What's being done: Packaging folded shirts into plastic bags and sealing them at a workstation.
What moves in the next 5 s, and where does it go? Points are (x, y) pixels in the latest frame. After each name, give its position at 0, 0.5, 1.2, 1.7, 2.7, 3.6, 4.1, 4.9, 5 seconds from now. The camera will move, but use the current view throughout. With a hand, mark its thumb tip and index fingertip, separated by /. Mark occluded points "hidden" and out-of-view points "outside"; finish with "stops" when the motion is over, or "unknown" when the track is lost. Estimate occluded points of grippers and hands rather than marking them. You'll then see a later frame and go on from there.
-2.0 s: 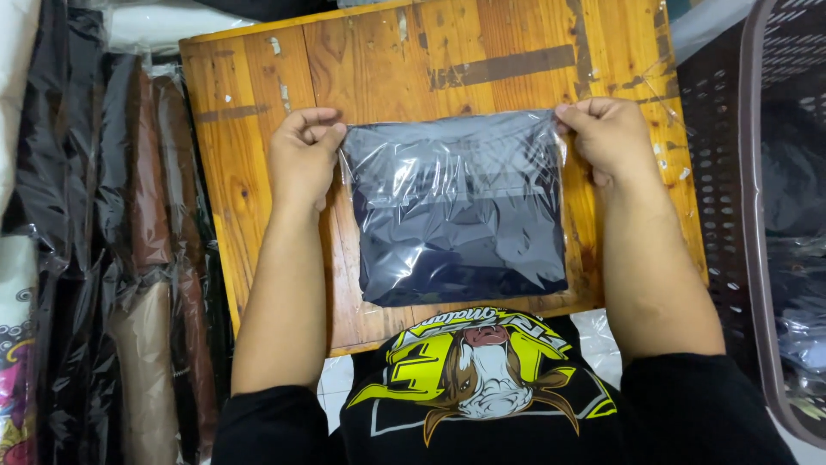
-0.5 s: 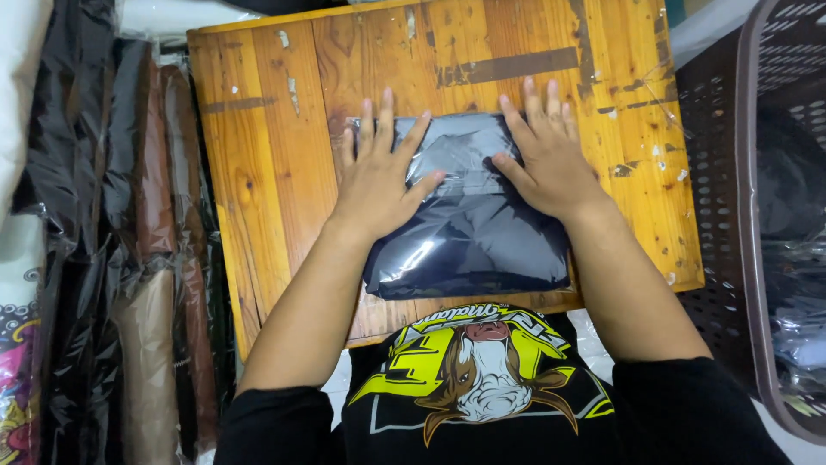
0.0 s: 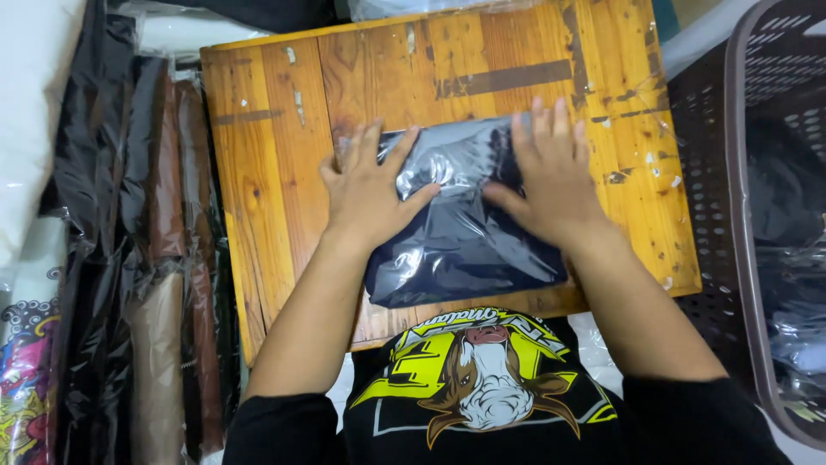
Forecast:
navy polo shirt sealed in clear bag: (460, 213) (444, 195) (451, 209) (450, 206) (460, 182) (457, 156) (470, 190) stops
left hand: (437, 188)/(417, 131) (374, 207)/(352, 200) (444, 150)/(431, 108) (442, 148)/(428, 111) (406, 249)/(413, 200) (393, 182)/(385, 179) (444, 284)/(422, 289) (453, 230)/(426, 176) (458, 210)/(427, 159)
right hand: (484, 191)/(514, 116) (548, 209)/(532, 170) (425, 255)/(443, 166) (433, 253)/(442, 164) (531, 240)/(550, 185) (551, 142)/(557, 112) (502, 115)/(494, 94) (476, 272)/(480, 181) (474, 238)/(488, 155)

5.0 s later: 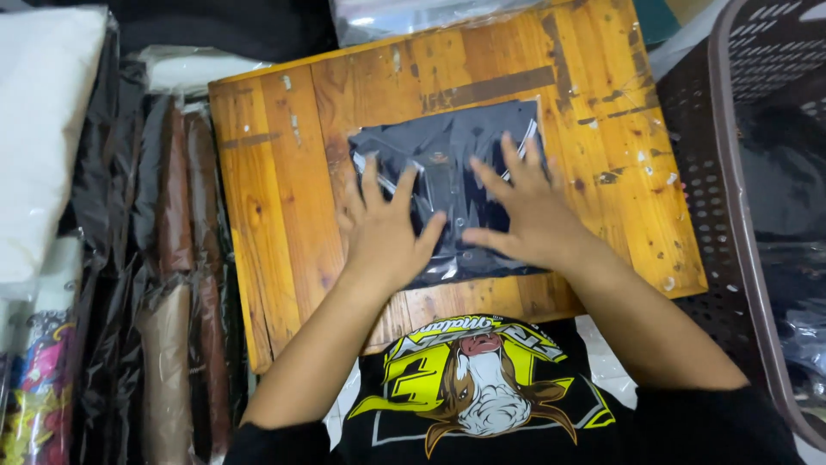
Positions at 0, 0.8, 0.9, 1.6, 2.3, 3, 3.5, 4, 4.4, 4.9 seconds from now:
left hand: (442, 217)/(413, 170) (455, 166)/(427, 130) stops
right hand: (461, 244)/(471, 163) (442, 213)/(459, 137) (441, 213)/(459, 139) (444, 204)/(459, 140) (455, 190)/(461, 141) unknown

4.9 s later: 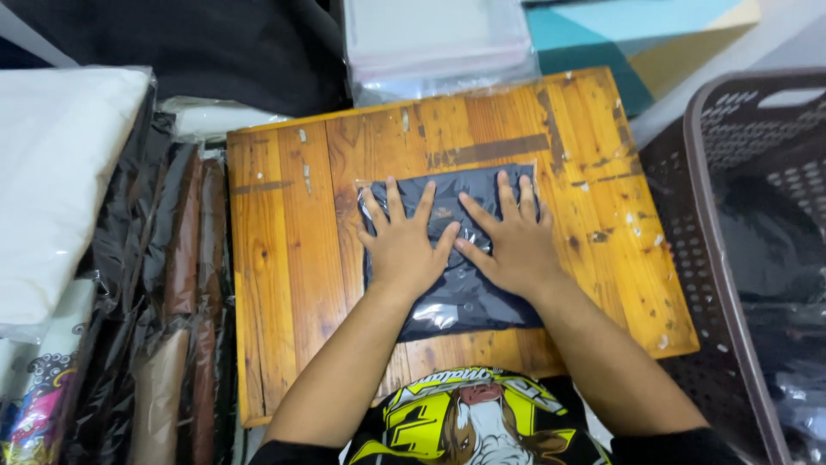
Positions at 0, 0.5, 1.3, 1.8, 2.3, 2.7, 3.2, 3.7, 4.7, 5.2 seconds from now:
navy polo shirt sealed in clear bag: (453, 251) (454, 253) (452, 254) (459, 256) (173, 284) outside outside hidden hidden hidden
left hand: (455, 225)/(430, 187) (456, 225)/(429, 188) (397, 238)/(352, 202) (383, 307)/(374, 281) outside outside outside (462, 373)/(456, 330) (605, 332)/(605, 305) (597, 332)/(600, 308)
right hand: (456, 243)/(462, 199) (457, 244)/(461, 199) (495, 230)/(511, 172) (538, 238)/(549, 199) (408, 121)/(399, 119) outside (353, 270)/(338, 261) (674, 355)/(666, 319) (689, 298)/(709, 224) (779, 375)/(765, 307)

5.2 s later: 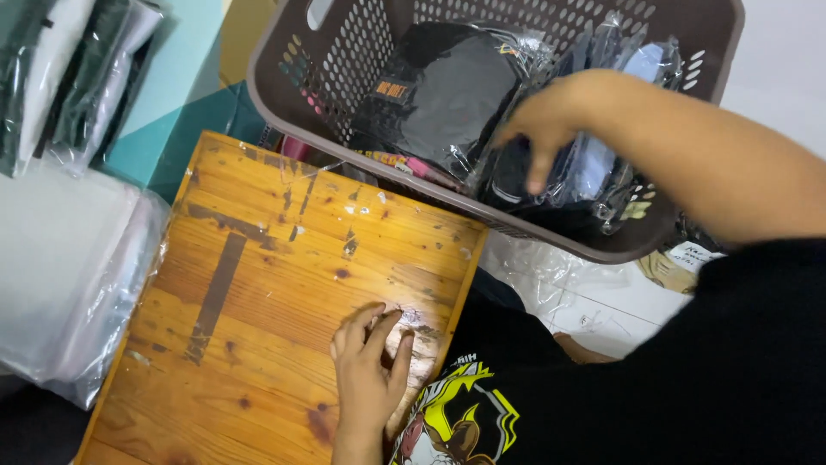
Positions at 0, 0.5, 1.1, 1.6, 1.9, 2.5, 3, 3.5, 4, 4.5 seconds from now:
folded navy polo shirt with hang tag: (514, 152) (515, 177) (323, 131) outside (193, 453) outside outside outside (200, 464) (256, 414)
crinkled clear plastic shirt bag: (514, 152) (515, 177) (314, 133) outside (193, 453) outside outside outside outside (271, 385)
left hand: (411, 338)/(399, 311) (410, 345)/(406, 322) (378, 351)/(376, 329) (249, 352)/(267, 330) (282, 379)/(278, 341) (159, 448)/(193, 384) (204, 427)/(213, 390) outside/(163, 441) (172, 439)/(140, 428) (178, 452)/(172, 449)
right hand: (539, 196)/(495, 143) (512, 146)/(507, 139) outside (311, 435)/(273, 417) (337, 252)/(329, 235) (307, 268)/(299, 236) (311, 272)/(294, 251) (320, 272)/(307, 254) (316, 277)/(313, 263) (332, 260)/(349, 249)

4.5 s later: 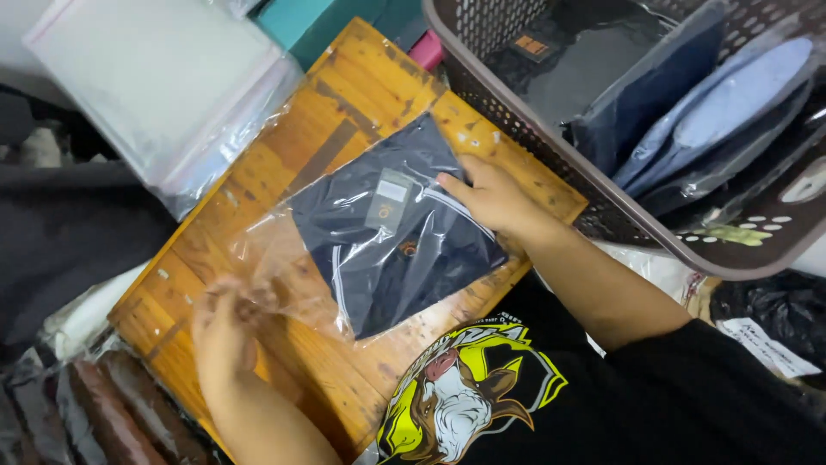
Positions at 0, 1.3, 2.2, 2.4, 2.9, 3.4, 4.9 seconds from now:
folded navy polo shirt with hang tag: (395, 230) (409, 213) (402, 221) (405, 219) (402, 224) (310, 259) (273, 304)
crinkled clear plastic shirt bag: (368, 242) (374, 234) (376, 234) (380, 230) (377, 235) (383, 230) hidden
left hand: (237, 287)/(231, 282) (262, 348)/(287, 314) (335, 237)/(305, 221) (343, 244)/(311, 235) (341, 240)/(296, 215) (249, 281)/(226, 269) (335, 349)/(331, 283)
right hand: (435, 171)/(447, 172) (456, 159)/(456, 166) (454, 173)/(447, 176) (455, 175)/(448, 182) (455, 179)/(442, 175) (472, 175)/(471, 165) (574, 296)/(602, 305)

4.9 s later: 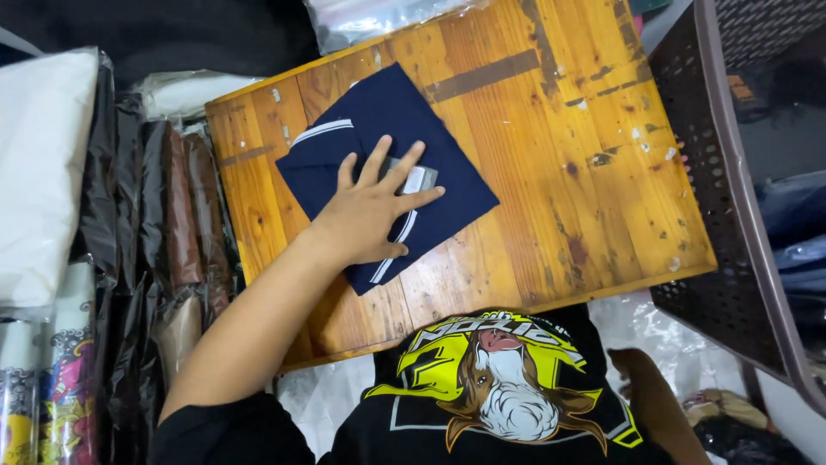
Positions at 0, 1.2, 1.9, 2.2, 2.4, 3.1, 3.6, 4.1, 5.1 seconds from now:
folded navy polo shirt with hang tag: (385, 178) (379, 188) (413, 205) stops
flat clear self-seal plastic bag: hidden hidden hidden hidden hidden outside outside outside (372, 30)
left hand: (404, 254)/(435, 194) (293, 212)/(277, 193) (329, 241)/(332, 223) (320, 240)/(329, 228) (322, 235)/(329, 226) (323, 234)/(329, 225) (319, 240)/(329, 226) (320, 240)/(329, 227) (319, 225)/(326, 217)
right hand: (595, 346)/(613, 368) (473, 223)/(474, 210) (511, 141)/(521, 130) (461, 40)/(460, 29) (456, 25)/outside outside outside outside (384, 191)/(399, 188)

